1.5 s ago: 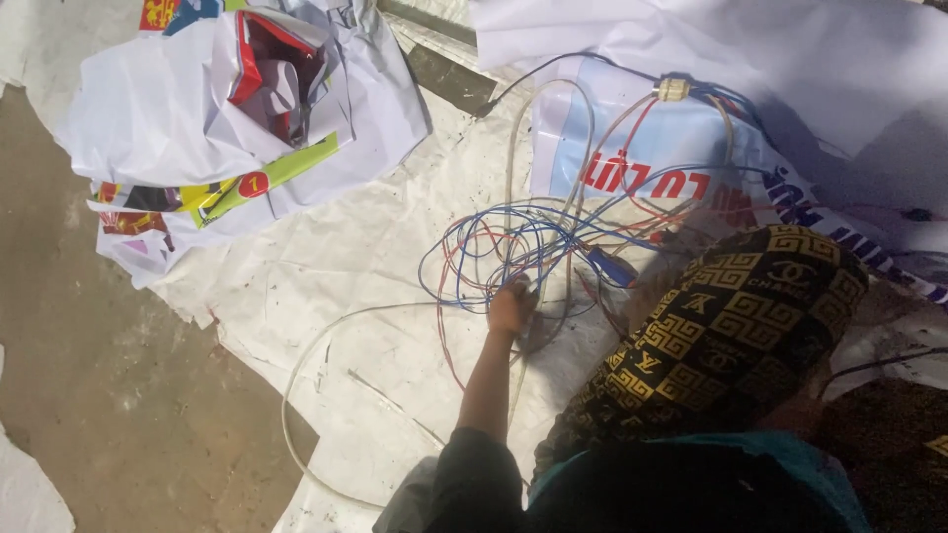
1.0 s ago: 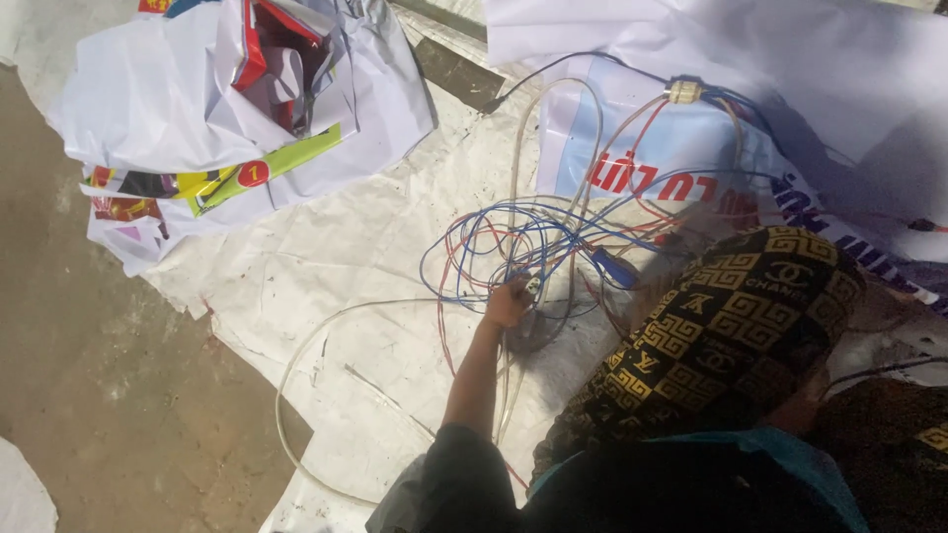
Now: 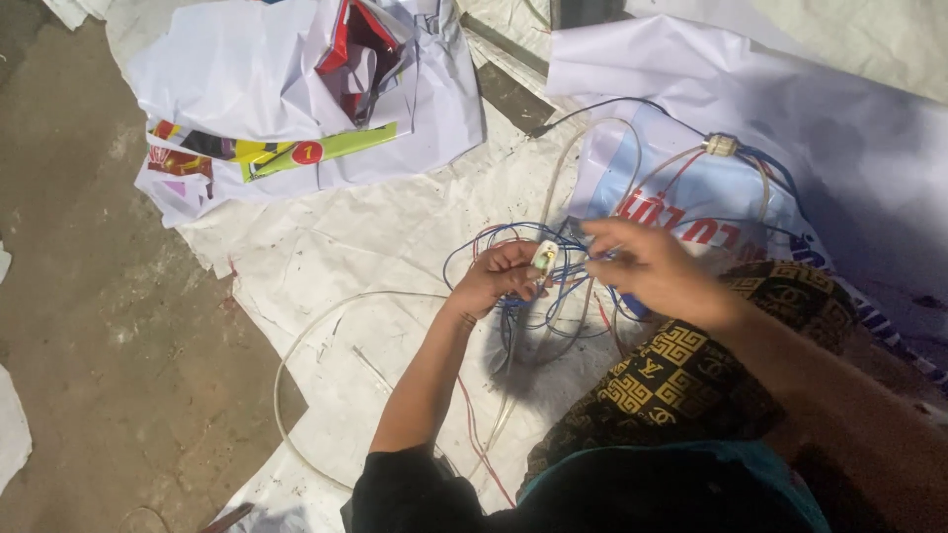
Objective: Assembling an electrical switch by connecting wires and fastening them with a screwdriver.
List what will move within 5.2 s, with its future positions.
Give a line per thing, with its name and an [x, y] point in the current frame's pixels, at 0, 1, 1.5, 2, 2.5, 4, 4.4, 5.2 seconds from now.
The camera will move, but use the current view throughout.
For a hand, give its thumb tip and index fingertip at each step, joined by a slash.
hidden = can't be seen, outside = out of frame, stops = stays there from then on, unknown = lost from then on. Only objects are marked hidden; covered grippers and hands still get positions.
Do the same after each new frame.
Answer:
small white and green electrical switch: [544, 259] [627, 243] [593, 245] [603, 245] [627, 244] [674, 125] [619, 165] [574, 202]
left hand: [535, 272]/[543, 250] [478, 359]/[478, 356] [490, 381]/[484, 370] [483, 356]/[479, 348] [589, 336]/[590, 328] [453, 292]/[464, 289] [422, 247]/[439, 246] [564, 208]/[575, 196]
right hand: [594, 267]/[582, 224] [626, 225]/[628, 204] [591, 236]/[592, 216] [601, 237]/[600, 215] [628, 238]/[629, 216] [665, 123]/[671, 99] [598, 165]/[614, 133] [581, 189]/[588, 176]

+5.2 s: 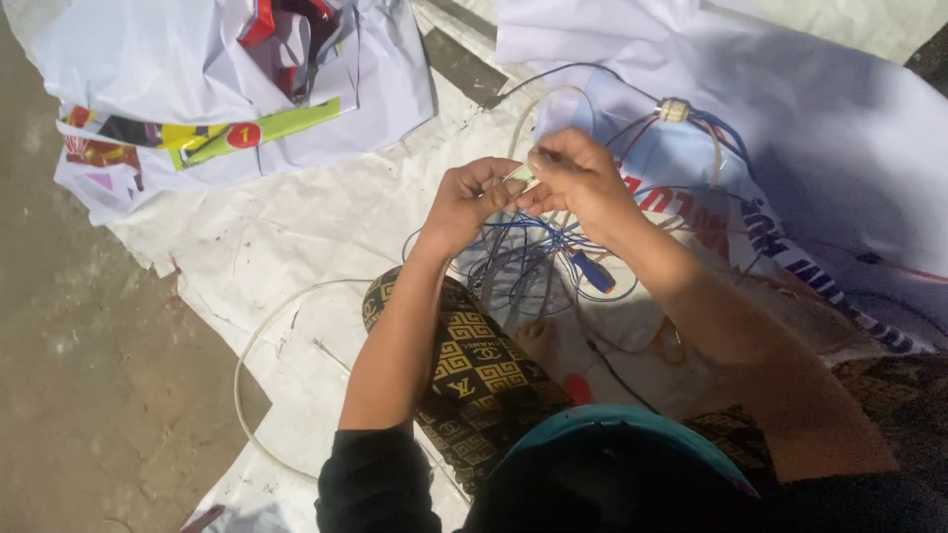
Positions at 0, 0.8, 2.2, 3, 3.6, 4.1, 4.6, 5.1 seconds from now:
small white and green electrical switch: [523, 176] [335, 190] [388, 158] [378, 173] [397, 174] [384, 169] [378, 175] [404, 175]
red electrical wire: hidden [715, 255] [738, 202] [833, 209] [719, 248] [643, 239] [598, 231] [687, 108]
left hand: [512, 182]/[524, 170] [327, 205]/[332, 192] [378, 174]/[380, 160] [372, 187]/[372, 173] [391, 188]/[391, 177] [378, 177]/[378, 172] [370, 183]/[370, 178] [392, 186]/[396, 175]
right hand: [529, 162]/[537, 149] [593, 348]/[593, 337] [751, 194]/[717, 193] [918, 121]/[888, 114] [751, 272]/[745, 259] [639, 256]/[637, 237] [582, 239]/[591, 212] [710, 89]/[713, 49]

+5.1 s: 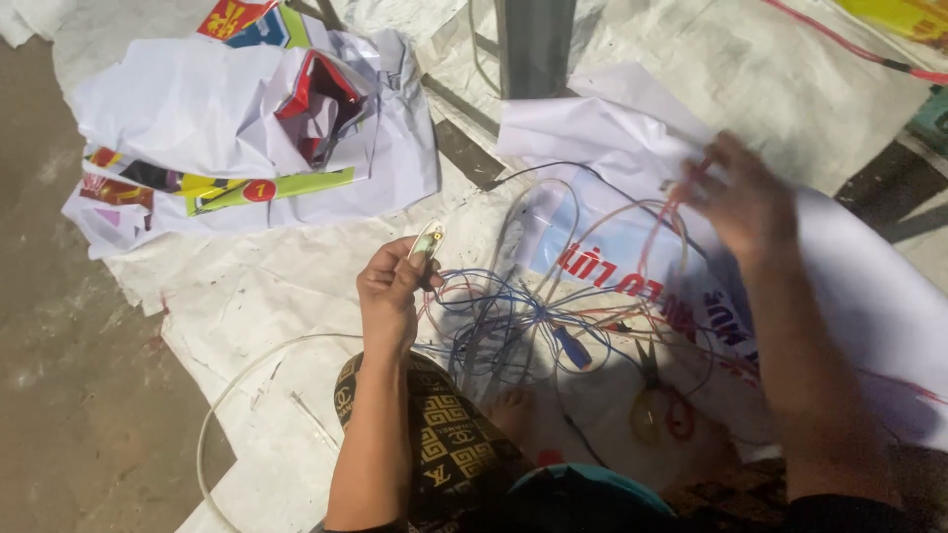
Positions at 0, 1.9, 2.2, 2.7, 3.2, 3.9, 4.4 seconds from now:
small white and green electrical switch: [427, 244] [517, 221] [521, 224] [539, 237] [547, 233] [583, 215] [589, 226]
red electrical wire: [674, 204] [525, 276] [532, 294] [612, 286] [659, 214] [671, 222] [643, 250]
left hand: [416, 254]/[418, 243] [504, 234]/[506, 216] [511, 239]/[513, 219] [527, 249]/[528, 229] [534, 247]/[541, 234] [557, 225]/[566, 208] [571, 245]/[576, 223]

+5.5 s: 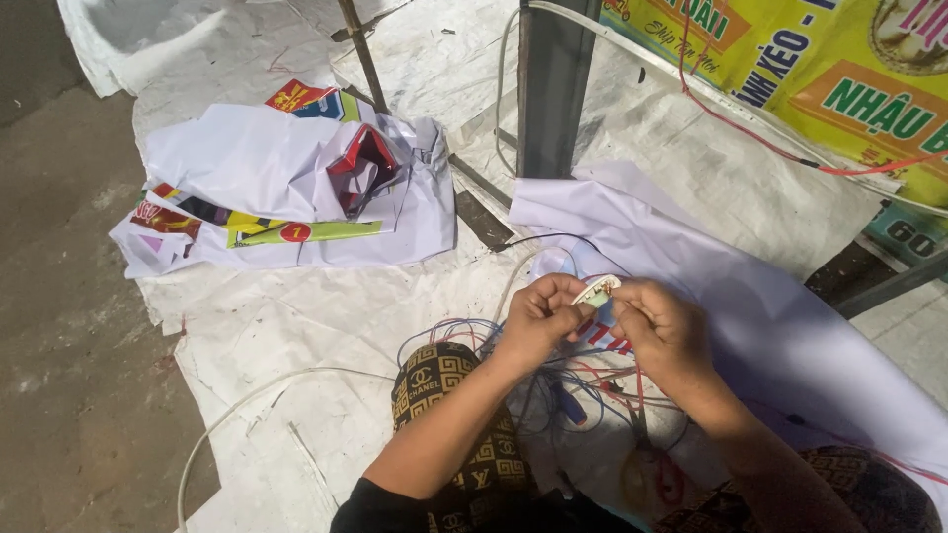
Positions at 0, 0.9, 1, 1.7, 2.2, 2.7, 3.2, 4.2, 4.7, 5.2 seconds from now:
small white and green electrical switch: [597, 292] [598, 300] [602, 304] [588, 299] [584, 296] [586, 301] [591, 304] stops
red electrical wire: [634, 355] [631, 369] [627, 368] [619, 348] [623, 357] [629, 354] [625, 357] [616, 362] stops
left hand: [587, 312]/[584, 291] [583, 312]/[589, 299] [586, 316]/[593, 298] [578, 306]/[584, 302] [573, 304]/[580, 300] [577, 308]/[583, 303] [579, 312]/[588, 303] [583, 311]/[591, 304] [586, 315]/[595, 308] [604, 330]/[602, 312]
right hand: [622, 308]/[613, 297] [614, 315]/[601, 296] [614, 312]/[602, 295] [611, 314]/[603, 305] [605, 331]/[615, 301] [618, 323]/[612, 299] [619, 327]/[603, 289] [603, 331]/[598, 288] [602, 333]/[595, 292] [606, 326]/[597, 288]

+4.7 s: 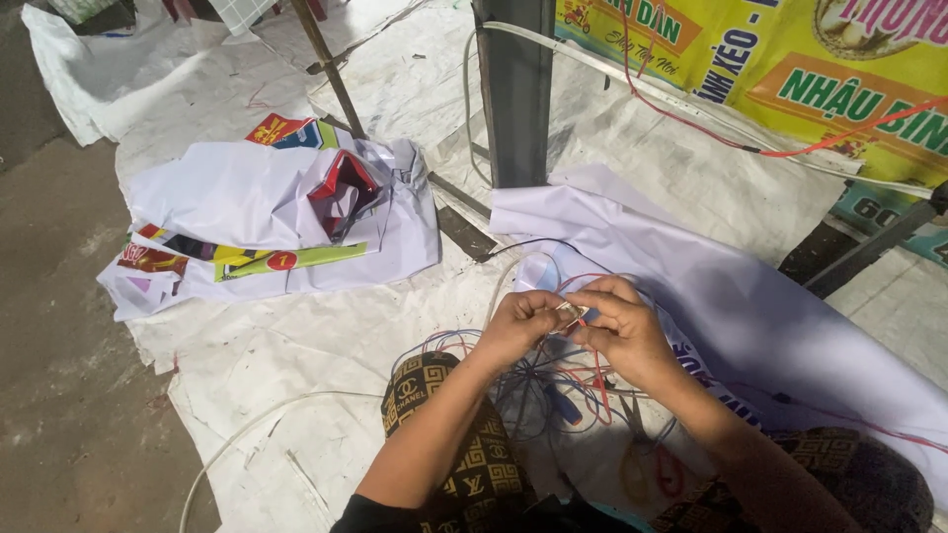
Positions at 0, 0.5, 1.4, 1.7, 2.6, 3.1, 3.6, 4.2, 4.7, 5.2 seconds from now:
red electrical wire: [597, 361] [596, 363] [596, 365] [588, 366] [577, 362] [565, 363] [561, 358] [573, 364] [580, 363] [583, 361]
left hand: [564, 317]/[572, 309] [581, 330]/[578, 312] [572, 325]/[578, 311] [584, 334]/[585, 314] [581, 333]/[587, 311] [579, 334]/[585, 317] [576, 331]/[581, 319] [582, 339]/[586, 324] [582, 335]/[585, 324] [589, 333]/[589, 324]
right hand: [581, 333]/[570, 294] [584, 326]/[572, 290] [583, 328]/[569, 298] [581, 327]/[566, 297] [577, 327]/[568, 300] [577, 332]/[579, 300] [597, 328]/[582, 308] [598, 320]/[596, 321] [597, 316]/[595, 319] [595, 311]/[596, 319]

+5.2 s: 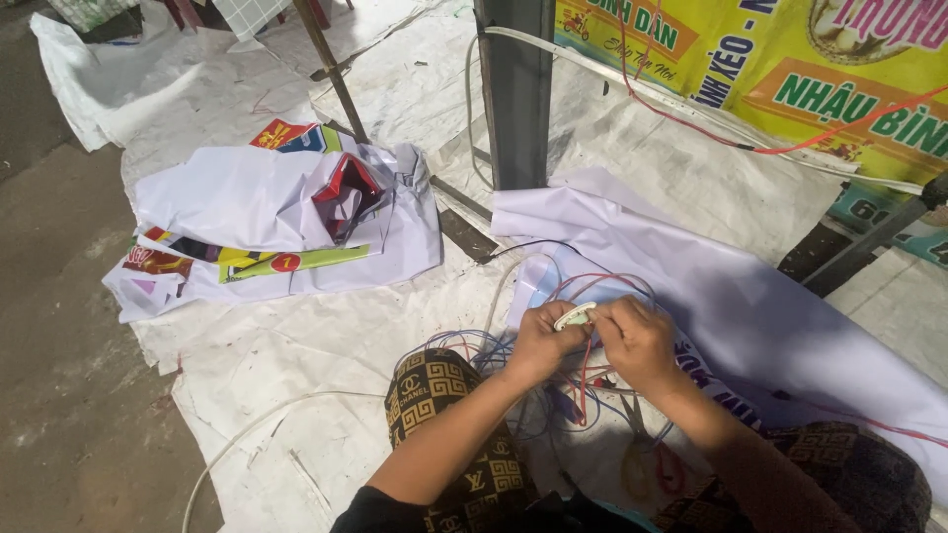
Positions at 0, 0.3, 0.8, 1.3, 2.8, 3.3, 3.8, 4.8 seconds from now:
small white and green electrical switch: [575, 317] [569, 313] [571, 314] [575, 321] [580, 327] [578, 326] [584, 334] [585, 344]
red electrical wire: [584, 361] [582, 357] [587, 359] [578, 366] [593, 371] [589, 369] [589, 376] [583, 387]
left hand: [589, 334]/[589, 324] [582, 327]/[582, 319] [585, 331]/[583, 324] [581, 337]/[578, 333] [593, 350]/[598, 339] [587, 342]/[591, 331] [596, 354]/[596, 340] [594, 362]/[595, 351]
right hand: [595, 312]/[596, 320] [597, 316]/[588, 314] [596, 320]/[588, 313] [601, 336]/[591, 325] stops

